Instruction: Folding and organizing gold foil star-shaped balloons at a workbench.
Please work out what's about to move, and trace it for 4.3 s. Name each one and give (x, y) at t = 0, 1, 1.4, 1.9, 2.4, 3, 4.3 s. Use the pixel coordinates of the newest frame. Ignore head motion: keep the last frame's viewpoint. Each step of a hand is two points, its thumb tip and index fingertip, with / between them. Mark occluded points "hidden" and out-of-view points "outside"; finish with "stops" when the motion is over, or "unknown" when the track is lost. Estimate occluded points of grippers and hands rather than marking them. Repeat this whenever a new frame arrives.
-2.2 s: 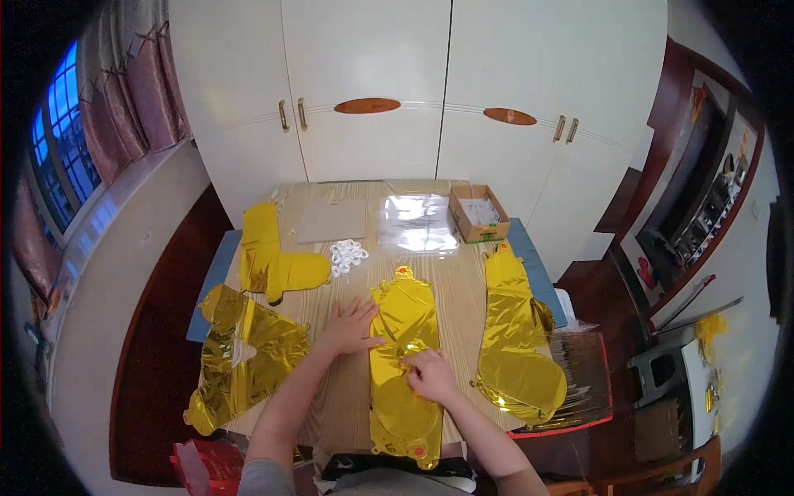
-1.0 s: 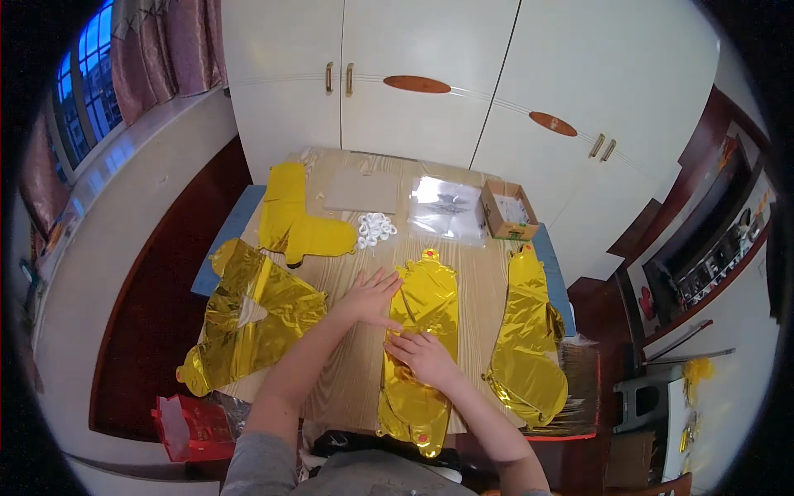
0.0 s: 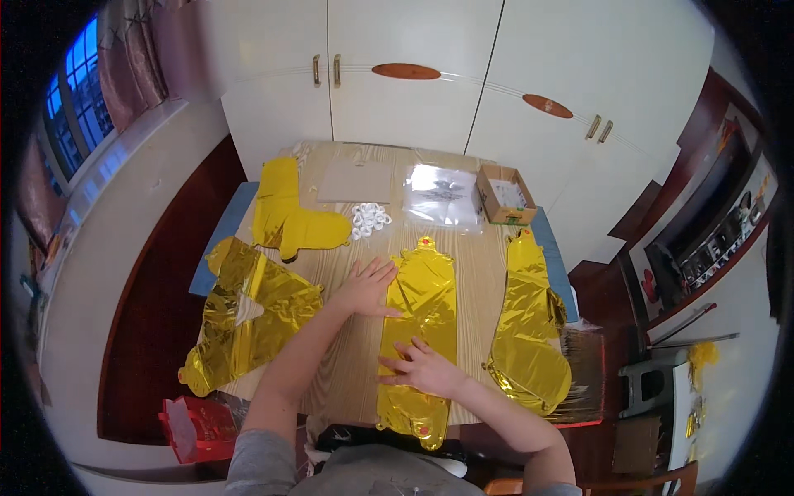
left hand: (397, 317)/(392, 267) (392, 330)/(383, 285) (393, 327)/(383, 286) (390, 324)/(376, 285) unknown
right hand: (406, 380)/(378, 377) (410, 386)/(384, 373) (420, 346)/(414, 325) (434, 302)/(439, 285) (434, 287)/(438, 273) (436, 284)/(437, 268) (434, 341)/(433, 320)

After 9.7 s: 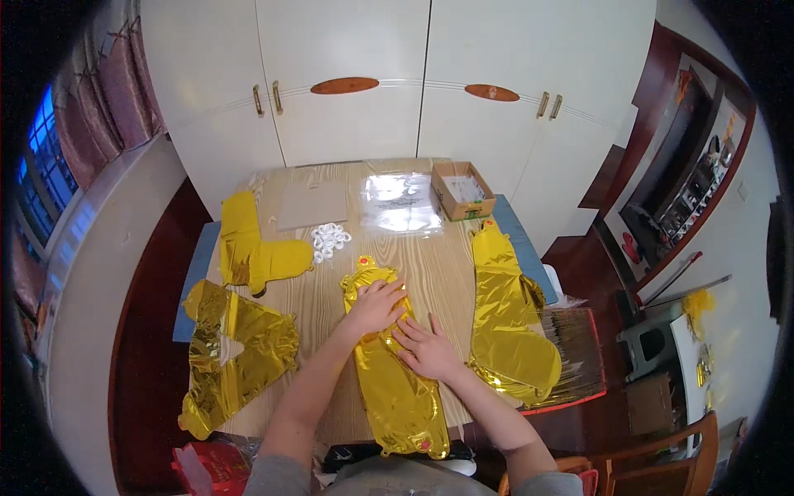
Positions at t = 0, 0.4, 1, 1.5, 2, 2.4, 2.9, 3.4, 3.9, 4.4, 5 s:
left hand: (402, 311)/(405, 292) (403, 312)/(404, 286) (406, 313)/(405, 286) (405, 312)/(404, 285) (404, 314)/(402, 285) (410, 323)/(402, 285) (411, 324)/(402, 285) (407, 316)/(400, 282) (389, 317)/(392, 304) (400, 333)/(408, 319) (404, 329)/(409, 306)

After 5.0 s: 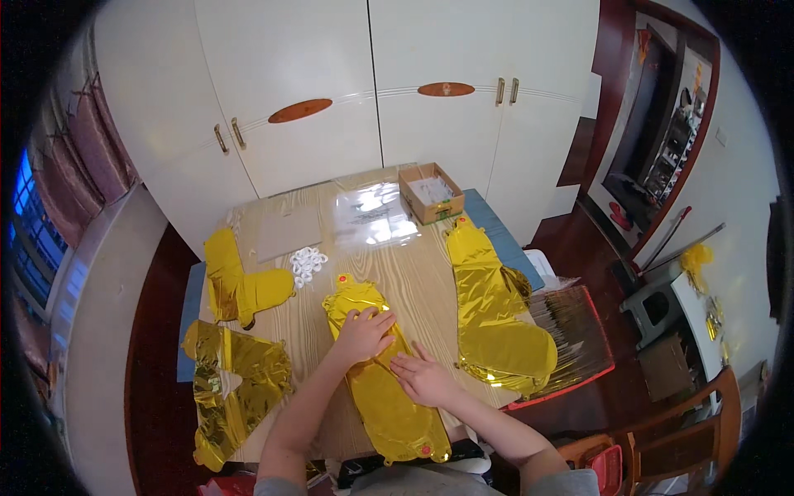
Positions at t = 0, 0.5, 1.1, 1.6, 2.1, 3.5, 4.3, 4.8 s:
left hand: (392, 339)/(393, 316) (392, 333)/(387, 299) (380, 363)/(366, 322) (374, 379)/(355, 337) (362, 363)/(338, 324) (369, 365)/(341, 324) (366, 355)/(335, 316) (358, 342)/(329, 310)
right hand: (401, 380)/(394, 367) (402, 379)/(394, 367) (407, 378)/(399, 364) (403, 382)/(394, 364) (403, 384)/(391, 375) (404, 383)/(391, 374) (368, 407)/(351, 393) (382, 426)/(361, 417)

